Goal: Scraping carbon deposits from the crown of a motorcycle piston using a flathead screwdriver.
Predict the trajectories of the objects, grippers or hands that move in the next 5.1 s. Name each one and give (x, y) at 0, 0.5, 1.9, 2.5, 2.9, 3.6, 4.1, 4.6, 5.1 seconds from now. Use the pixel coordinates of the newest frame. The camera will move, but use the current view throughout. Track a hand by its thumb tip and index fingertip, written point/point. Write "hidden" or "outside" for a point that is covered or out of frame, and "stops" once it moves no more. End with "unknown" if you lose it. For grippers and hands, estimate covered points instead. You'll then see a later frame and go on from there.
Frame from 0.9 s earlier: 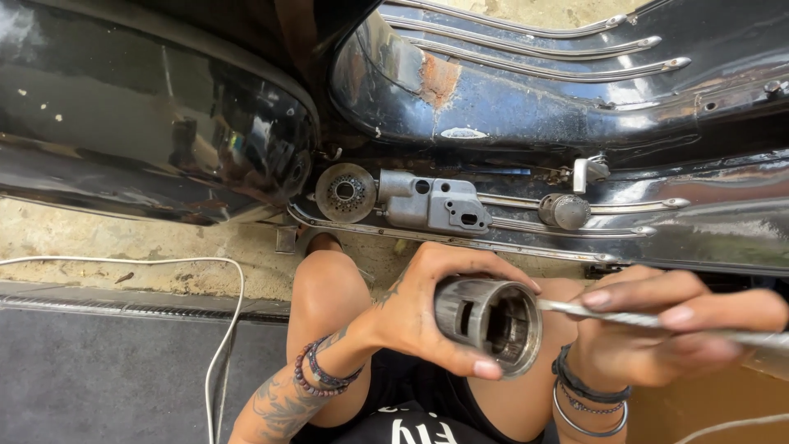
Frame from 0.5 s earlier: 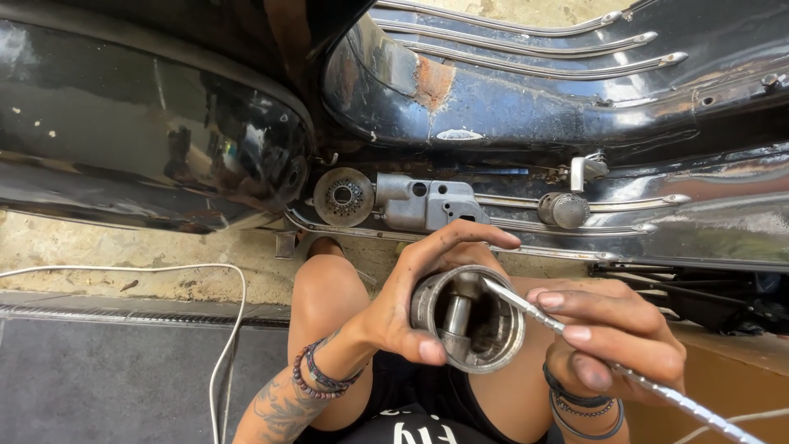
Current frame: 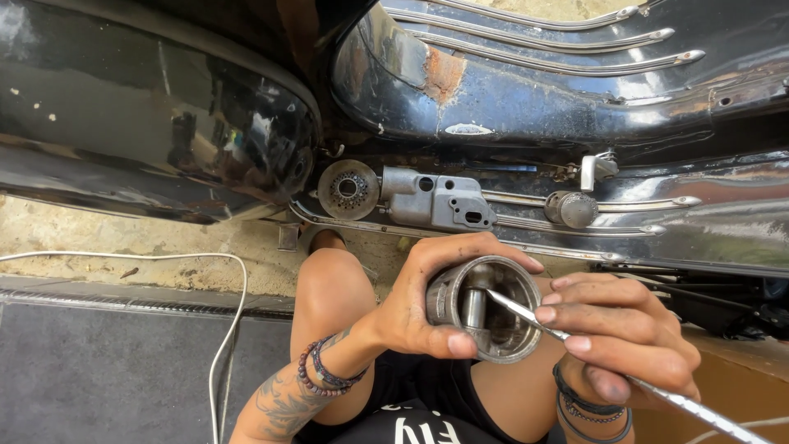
metal motorcycle piston: (485, 308) (488, 314) (494, 311) (486, 299) (489, 305) (484, 298) (482, 290) (489, 308) (467, 259)
long silver flathead screwdriver: (620, 369) (618, 347) (623, 352) (591, 355) (617, 355) (593, 348) (600, 322) (620, 356) (634, 336)
left hand: (470, 344)/(530, 268) (462, 342)/(528, 270) (484, 350)/(522, 265) (485, 336)/(513, 254) (481, 343)/(514, 258) (475, 335)/(513, 252) (475, 319)/(507, 247) (491, 379)/(515, 259) (456, 268)/(471, 194)
right hand: (612, 386)/(581, 343) (638, 377)/(599, 324) (568, 334)/(571, 325) (538, 328)/(564, 321) (553, 332)/(575, 320) (554, 361)/(538, 315) (539, 314)/(549, 302) (549, 334)/(567, 321) (607, 324)/(616, 306)

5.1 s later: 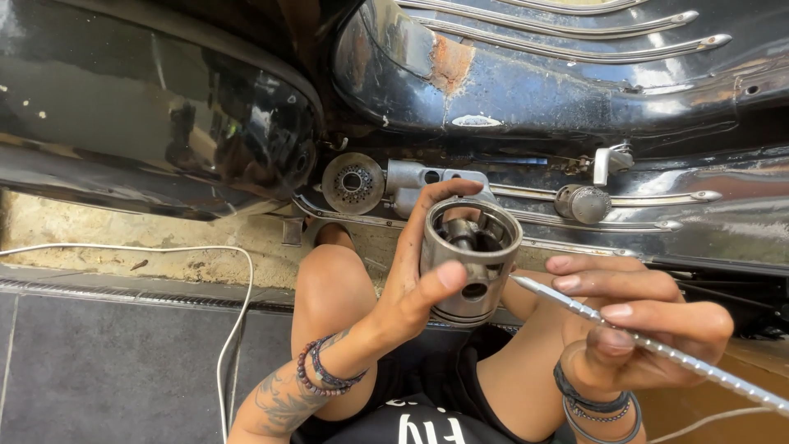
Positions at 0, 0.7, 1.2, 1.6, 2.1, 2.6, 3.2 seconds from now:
long silver flathead screwdriver: (647, 344) (595, 349) (573, 350) (577, 357) (588, 358) (615, 378) (626, 357)
left hand: (457, 270)/(475, 189) (453, 248)/(460, 186) (454, 250)/(460, 186) (459, 259)/(460, 190) (473, 290)/(456, 198) (486, 317)/(457, 207) (468, 318)/(442, 208)
right hand: (618, 332)/(629, 311) (557, 331)/(564, 314) (547, 334)/(556, 321) (548, 342)/(557, 328) (578, 358)/(598, 347) (609, 393)/(593, 348) (601, 358)/(596, 329)

